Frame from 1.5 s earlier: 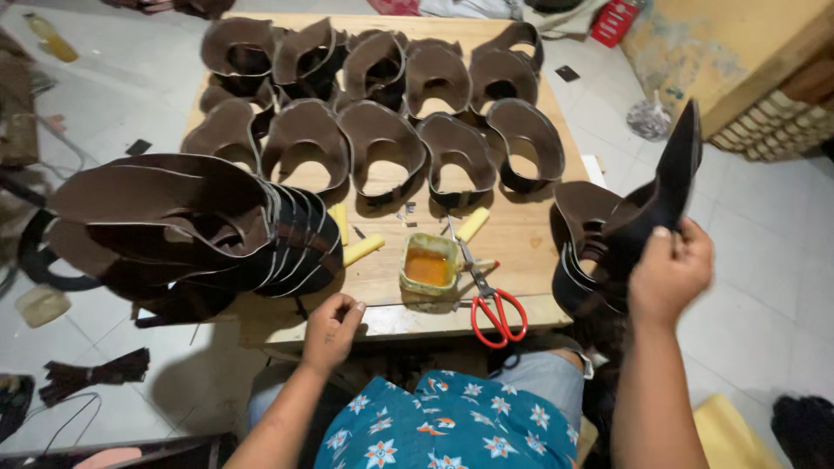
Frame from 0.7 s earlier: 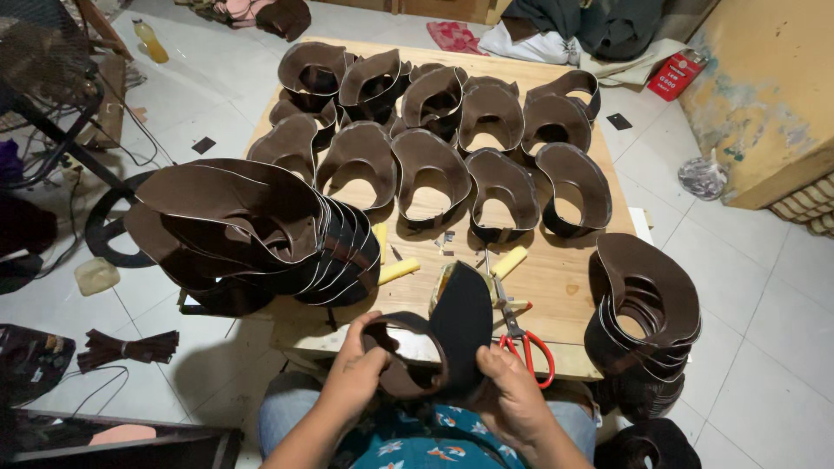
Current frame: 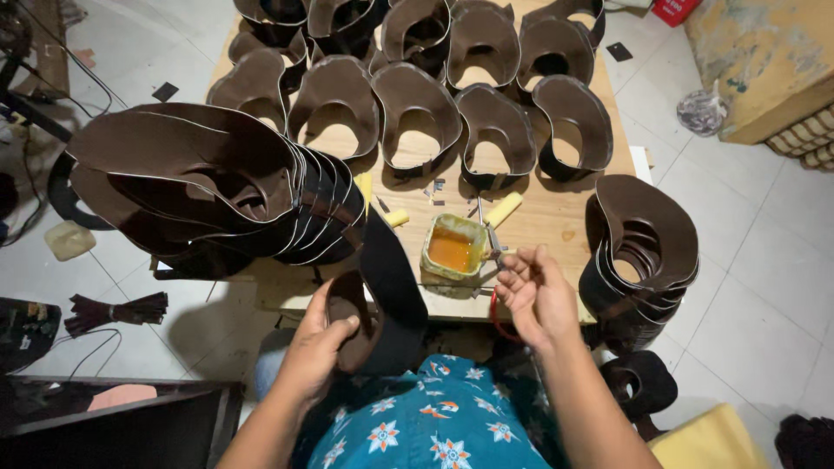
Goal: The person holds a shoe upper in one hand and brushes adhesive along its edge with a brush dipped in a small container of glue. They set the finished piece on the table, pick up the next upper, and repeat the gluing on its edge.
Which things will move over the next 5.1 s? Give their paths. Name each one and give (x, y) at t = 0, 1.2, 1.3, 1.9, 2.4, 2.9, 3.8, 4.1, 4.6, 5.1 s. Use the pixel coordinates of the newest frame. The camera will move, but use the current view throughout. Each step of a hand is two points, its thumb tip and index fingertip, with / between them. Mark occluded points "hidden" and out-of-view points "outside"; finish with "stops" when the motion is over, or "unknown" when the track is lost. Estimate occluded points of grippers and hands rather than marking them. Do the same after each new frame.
black shoe upper with brown lining: (378, 306) (344, 274) (347, 270) (354, 254) (382, 255) (398, 264) (380, 260) (364, 289) (397, 322) (362, 287)
glue brush with red-tipped handle: (508, 253) (492, 231) (480, 231) (510, 246) (473, 262) (469, 269) (473, 282) (465, 292) (461, 286) (457, 292)
left hand: (354, 319)/(347, 277) (340, 314)/(346, 298) (343, 305)/(353, 297) (361, 295)/(368, 303) (377, 299)/(391, 286) (385, 298)/(403, 288) (382, 307)/(386, 277) (389, 294)/(397, 281) (399, 308)/(402, 281) (394, 292)/(393, 272)
right hand: (544, 243)/(520, 250) (477, 239)/(487, 233) (464, 241)/(472, 231) (491, 256)/(482, 253) (448, 271)/(451, 268) (447, 272)/(455, 258) (451, 297)/(449, 288) (444, 308)/(445, 301) (437, 294)/(442, 292) (435, 301)/(436, 294)

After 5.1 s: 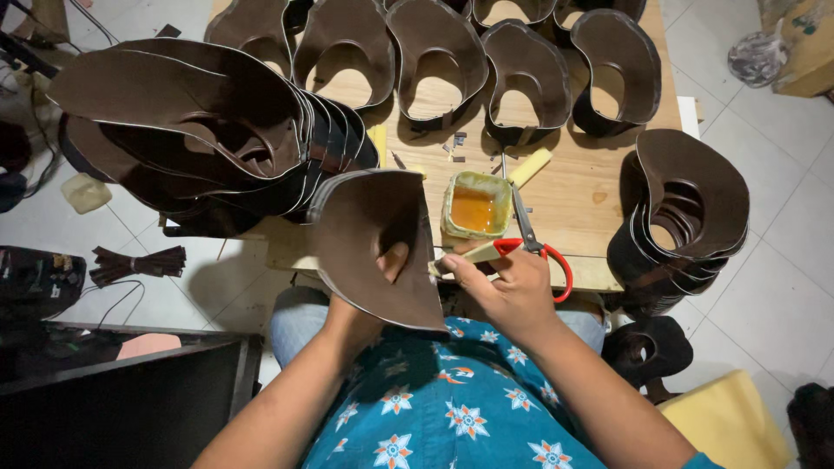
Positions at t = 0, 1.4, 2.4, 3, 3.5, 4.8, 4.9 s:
black shoe upper with brown lining: (375, 248) (415, 290) (408, 295) (449, 290) (448, 306) (403, 312) (406, 311)
glue brush with red-tipped handle: (477, 255) (483, 206) (487, 244) (503, 229) (498, 240) (520, 232) (511, 209)
left hand: (408, 253)/(408, 232) (377, 243)/(380, 222) (412, 241)/(404, 209) (410, 231)/(413, 215) (437, 310)/(418, 228) (417, 292)/(408, 250) (423, 302)/(423, 259)
right hand: (452, 264)/(453, 256) (475, 213)/(490, 205) (460, 262)/(459, 252) (480, 240)/(477, 226) (470, 253)/(472, 237) (496, 239)/(498, 227) (494, 218)/(502, 208)

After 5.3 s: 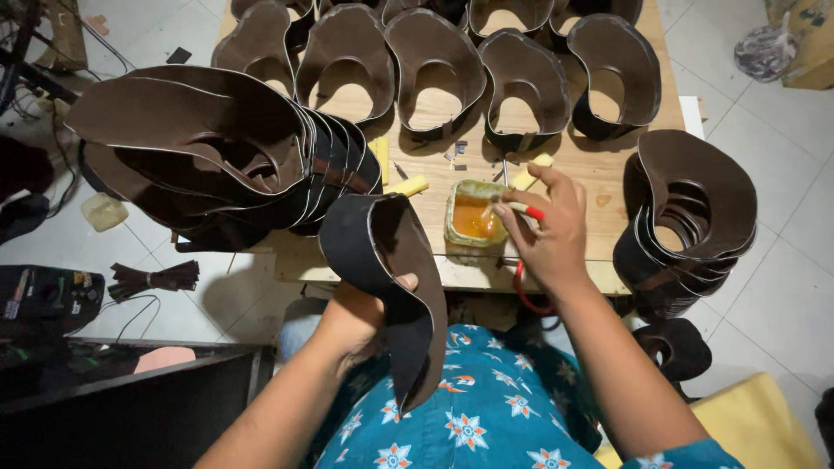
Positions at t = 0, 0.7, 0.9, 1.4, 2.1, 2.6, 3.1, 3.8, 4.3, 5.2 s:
black shoe upper with brown lining: (395, 287) (413, 279) (416, 276) (402, 264) (364, 243) (361, 255) (389, 255) (384, 263) (399, 349) (407, 349)
glue brush with red-tipped handle: (513, 208) (524, 239) (519, 248) (519, 260) (521, 203) (524, 214) (520, 243) (521, 252) (538, 240) (535, 237)
left hand: (411, 279)/(407, 276) (436, 268)/(440, 243) (431, 267)/(424, 251) (433, 264)/(432, 221) (395, 235)/(373, 213) (399, 251)/(403, 274) (421, 253)/(439, 270) (420, 256)/(433, 267) (438, 276)/(450, 287) (445, 297)/(447, 250)
right hand: (500, 211)/(510, 197) (500, 246)/(500, 233) (493, 257)/(493, 246) (498, 267)/(493, 258) (510, 210)/(516, 202) (510, 220)/(516, 202) (502, 249)/(498, 235) (498, 257)/(493, 252) (517, 244)/(511, 236) (520, 240)/(511, 231)

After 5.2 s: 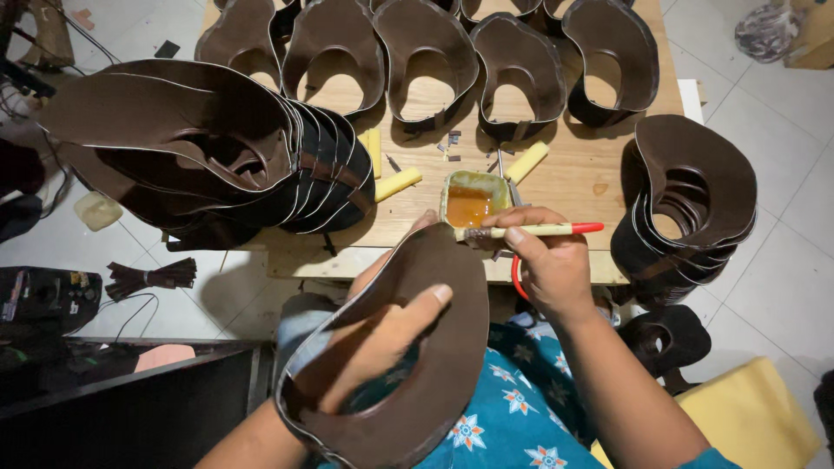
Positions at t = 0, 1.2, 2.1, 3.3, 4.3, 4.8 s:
black shoe upper with brown lining: (397, 349) (389, 349) (401, 318) (416, 311) (399, 310) (397, 286)
glue brush with red-tipped handle: (529, 231) (498, 199) (531, 219) (533, 229) (520, 262) (521, 258)
left hand: (435, 296)/(437, 247) (412, 274)/(403, 226) (428, 253)/(449, 243) (446, 284)/(455, 237) (426, 285)/(435, 270) (435, 273)/(436, 269)
right hand: (514, 234)/(504, 225) (483, 208)/(494, 197) (510, 221)/(505, 212) (521, 230)/(511, 218) (497, 268)/(494, 266) (499, 258)/(494, 248)

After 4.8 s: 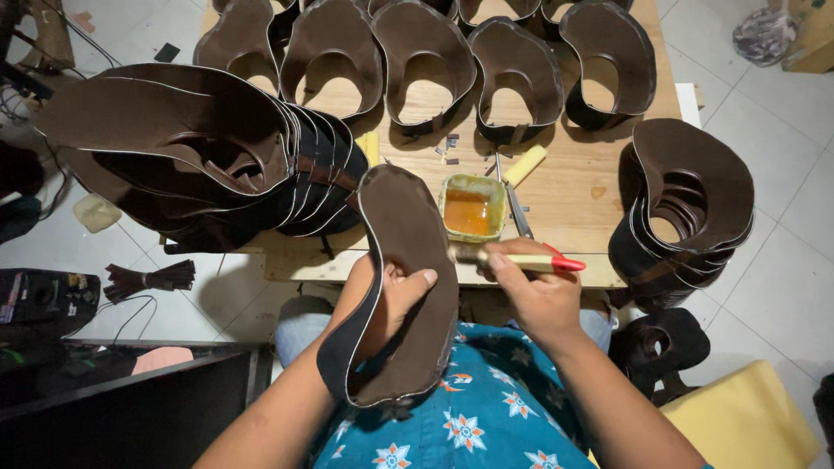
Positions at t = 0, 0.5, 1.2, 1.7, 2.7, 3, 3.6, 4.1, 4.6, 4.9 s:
black shoe upper with brown lining: (395, 289) (391, 267) (399, 278) (402, 305) (406, 266) (411, 268) (403, 262) (414, 271) (448, 286) (411, 264)
glue brush with red-tipped handle: (519, 261) (515, 277) (516, 260) (521, 224) (503, 258) (505, 262) (494, 285) (512, 261) (539, 225) (537, 227)
left hand: (432, 277)/(433, 272) (422, 248)/(420, 242) (436, 269)/(433, 233) (444, 305)/(438, 322) (423, 269)/(429, 254) (428, 265)/(424, 245) (422, 265)/(400, 231) (432, 270)/(423, 239) (415, 268)/(413, 228) (403, 252)/(407, 231)
right hand: (497, 261)/(491, 250) (486, 279)/(482, 267) (489, 263)/(487, 248) (492, 228)/(489, 211) (481, 261)/(481, 245) (482, 263)/(486, 250) (466, 293)/(472, 276) (486, 268)/(483, 255) (544, 214)/(522, 228) (518, 241)/(510, 241)

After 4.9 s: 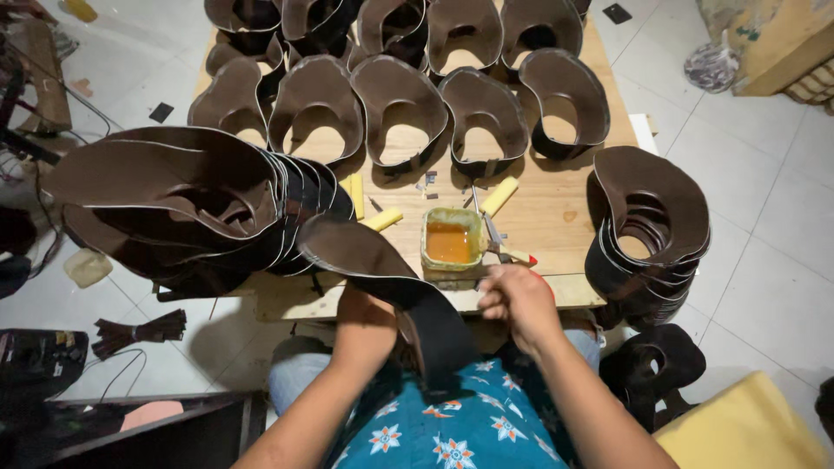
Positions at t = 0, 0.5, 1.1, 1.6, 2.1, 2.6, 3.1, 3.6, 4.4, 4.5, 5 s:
black shoe upper with brown lining: (397, 297) (408, 286) (490, 215) (466, 76) outside (383, 7) stops
black shoe upper with brown lining: (652, 203) (652, 203) (652, 203) (652, 203) (652, 203) (652, 203) (652, 203) (653, 207) (352, 319) (367, 325) (381, 340)
glue brush with red-tipped handle: (508, 253) (508, 253) (508, 253) (508, 253) (508, 253) (508, 253) (508, 253) (508, 253) (508, 253) (508, 256) (523, 242)
left hand: (388, 286)/(390, 266) (394, 272)/(395, 260) (388, 265)/(387, 257) (402, 273)/(390, 271) (405, 278)/(392, 270) (399, 267)/(390, 269) (395, 270)/(384, 269) (397, 266)/(386, 265) (392, 287)/(386, 259) (399, 307)/(394, 285) (388, 310)/(380, 295)
right hand: (497, 269)/(490, 269) (493, 345)/(445, 295) (535, 274)/(504, 258) (497, 113)/(479, 120) outside (403, 117)/(398, 111) (627, 254)/(640, 249) (626, 231)/(630, 236) (502, 296)/(476, 294) (519, 261)/(497, 263) (518, 223)/(505, 239)

